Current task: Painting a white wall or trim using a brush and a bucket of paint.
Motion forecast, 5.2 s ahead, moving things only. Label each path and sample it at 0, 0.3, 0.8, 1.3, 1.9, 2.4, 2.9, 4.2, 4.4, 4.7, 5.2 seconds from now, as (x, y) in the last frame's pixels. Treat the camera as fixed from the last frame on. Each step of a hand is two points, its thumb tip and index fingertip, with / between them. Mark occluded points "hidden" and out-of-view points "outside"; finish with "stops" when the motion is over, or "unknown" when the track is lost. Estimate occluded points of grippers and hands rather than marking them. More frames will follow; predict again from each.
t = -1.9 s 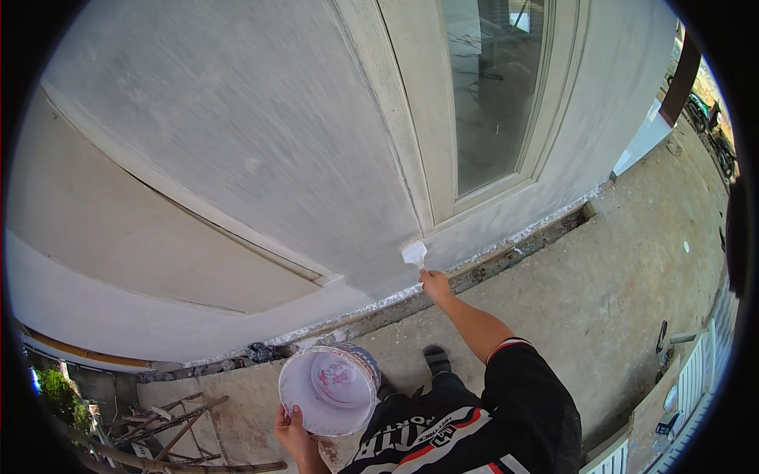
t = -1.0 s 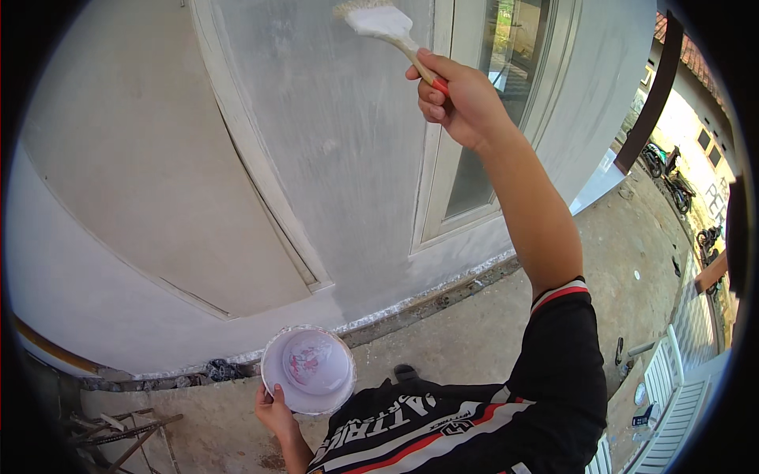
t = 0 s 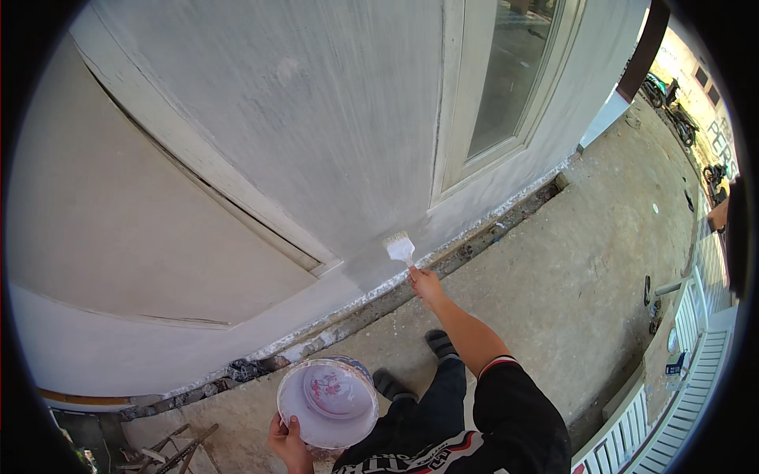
wide wooden-handled paint brush: (403, 251) (400, 209) hidden (364, 97) (389, 91) hidden (401, 46) hidden outside (412, 160) (407, 124)
blue and red plastic paint bucket: (328, 401) (327, 402) (318, 402) (324, 391) (337, 382) (338, 384) (334, 390) (336, 389) (336, 389) (338, 391) (343, 393)
right hand: (411, 263)/(409, 275) (410, 219)/(411, 235) outside (398, 143)/(388, 170) (422, 88)/(424, 108) unknown

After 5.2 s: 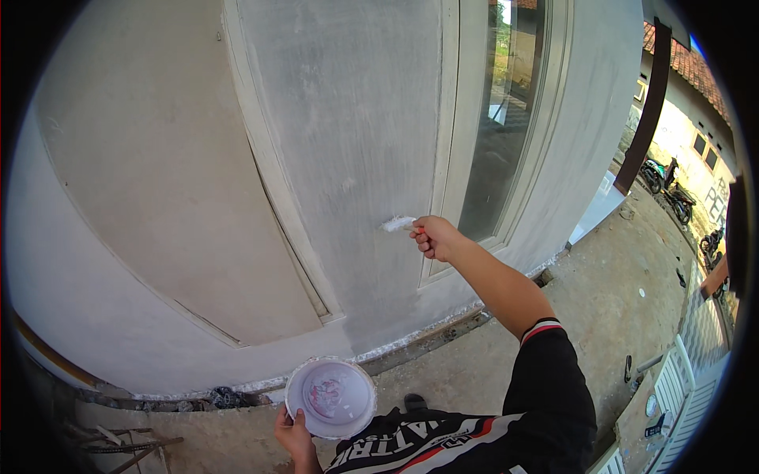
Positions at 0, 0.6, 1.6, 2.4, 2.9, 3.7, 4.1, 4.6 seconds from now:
wide wooden-handled paint brush: (402, 224) (387, 100) (392, 294) (408, 111) (398, 303) (427, 188) (421, 152) (409, 296)
blue and red plastic paint bucket: (331, 397) (324, 401) (316, 418) (336, 405) (354, 401) (361, 378) (367, 379) (373, 391)
left hand: (301, 413)/(289, 403) (294, 416)/(283, 406) (288, 425)/(279, 415) (307, 419)/(296, 409) (331, 413)/(317, 410) (334, 395)/(320, 386) (340, 393)/(327, 387) (348, 400)/(337, 396)
right hand: (413, 227)/(415, 233) (409, 133)/(399, 155) (396, 303)/(395, 313) (423, 142)/(415, 162) (404, 320)/(402, 329) (443, 197)/(439, 218) (435, 168)/(425, 186) (420, 311)/(415, 321)

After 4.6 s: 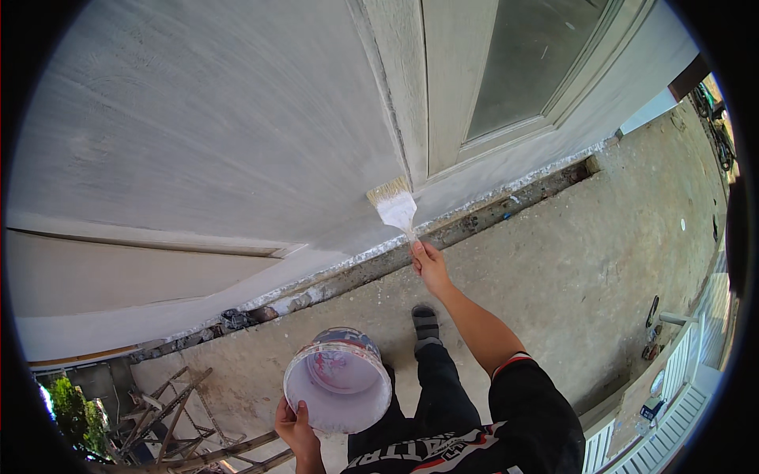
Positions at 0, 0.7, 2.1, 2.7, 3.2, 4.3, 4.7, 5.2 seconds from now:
wide wooden-handled paint brush: (398, 213) (375, 157) (401, 245) (330, 213) (348, 210) (341, 234) (367, 237) (368, 244)
blue and red plastic paint bucket: (338, 380) (338, 383) (303, 394) (302, 397) (319, 381) (329, 384) stops
left hand: (302, 403)/(291, 391) (302, 406)/(288, 392) (272, 420)/(260, 407) (267, 415)/(256, 400) (289, 400)/(280, 388) (296, 397)/(290, 386) stops
right hand: (416, 242)/(408, 255) (419, 170)/(419, 217) (408, 257)/(409, 270) (364, 257)/(362, 277) (360, 243)/(355, 252) (364, 276)/(360, 287) (379, 264)/(376, 271) (375, 267)/(376, 278)

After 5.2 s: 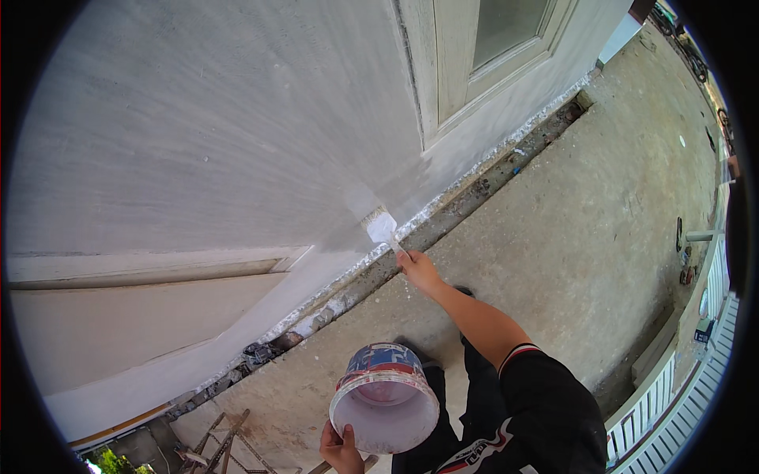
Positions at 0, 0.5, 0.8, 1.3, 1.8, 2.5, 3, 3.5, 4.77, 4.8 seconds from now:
wide wooden-handled paint brush: (383, 230) (320, 244) (366, 240) (356, 243) (298, 233) (391, 246) (336, 261) (365, 243) (374, 232) (376, 233)
blue and red plastic paint bucket: (384, 399) (373, 410) (371, 406) (361, 413) (346, 409) (337, 388) (300, 386) (323, 371) (328, 379) (329, 379)
left hand: (350, 428)/(341, 418) (340, 436)/(329, 424) (342, 433)/(326, 427) (335, 438)/(320, 428) (313, 433)/(297, 425) (304, 406)/(291, 399) (264, 398)/(250, 385) (293, 385)/(281, 375) (297, 394)/(282, 384) (298, 394)/(283, 384)
right hand: (399, 254)/(402, 267) (357, 287)/(359, 295) (385, 266)/(385, 275) (368, 266)/(370, 279) (334, 273)/(336, 282) (392, 261)/(393, 267) (360, 294)/(360, 302) (382, 263)/(381, 269) (390, 254)/(387, 261) (393, 255)/(390, 262)

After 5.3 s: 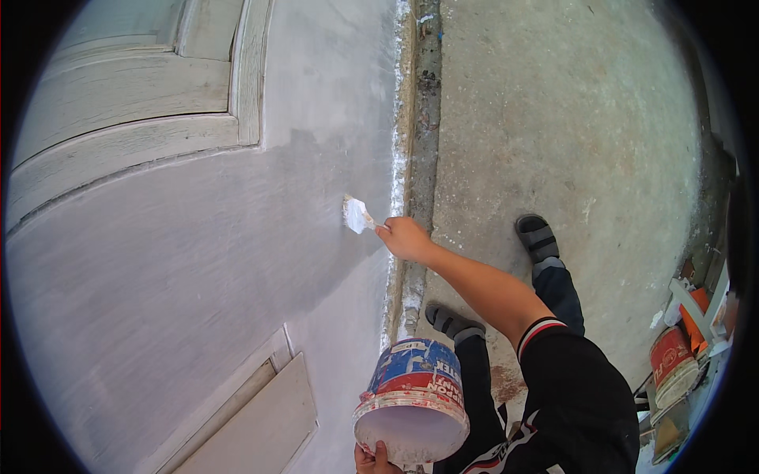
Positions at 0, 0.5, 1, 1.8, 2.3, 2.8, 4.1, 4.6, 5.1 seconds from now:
wide wooden-handled paint brush: (359, 217) (229, 324) (363, 231) (283, 241) (356, 202) (335, 189) (353, 170) (285, 184) (400, 162)
blue and red plastic paint bucket: (413, 402) (404, 411) (405, 398) (408, 404) (422, 392) (428, 396) (420, 380) (412, 379) (418, 370)
left hand: (383, 441)/(366, 435) (372, 451)/(357, 443) (378, 440)/(359, 434) (371, 441)/(348, 433) (387, 433)/(371, 431) (389, 434)/(367, 427) (386, 420)/(367, 413) (379, 421)/(351, 417) (391, 421)/(366, 420)
right hand: (380, 230)/(390, 236) (300, 335)/(320, 335) (393, 243)/(401, 249) (343, 256)/(363, 263) (392, 206)/(400, 214) (354, 199)/(368, 205) (374, 178)/(384, 183) (344, 189)/(359, 200) (419, 171)/(427, 178)

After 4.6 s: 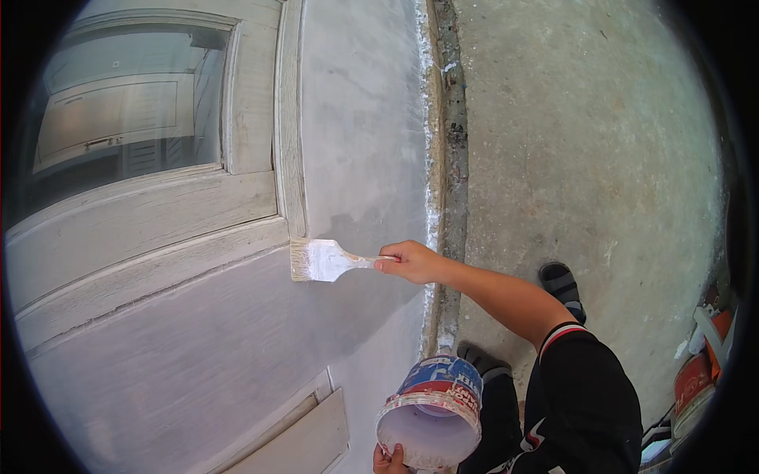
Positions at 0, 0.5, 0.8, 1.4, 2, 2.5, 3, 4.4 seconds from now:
wide wooden-handled paint brush: (331, 261) (431, 224) (488, 255) outside outside outside outside outside
blue and red plastic paint bucket: (432, 412) (436, 406) (439, 424) outside outside outside outside outside
left hand: (399, 445)/(377, 441) (408, 445)/(389, 443) (407, 455)/(393, 443) outside outside outside outside outside
right hand: (379, 266)/(391, 273) (447, 233)/(455, 237) (515, 272)/(525, 280) unknown

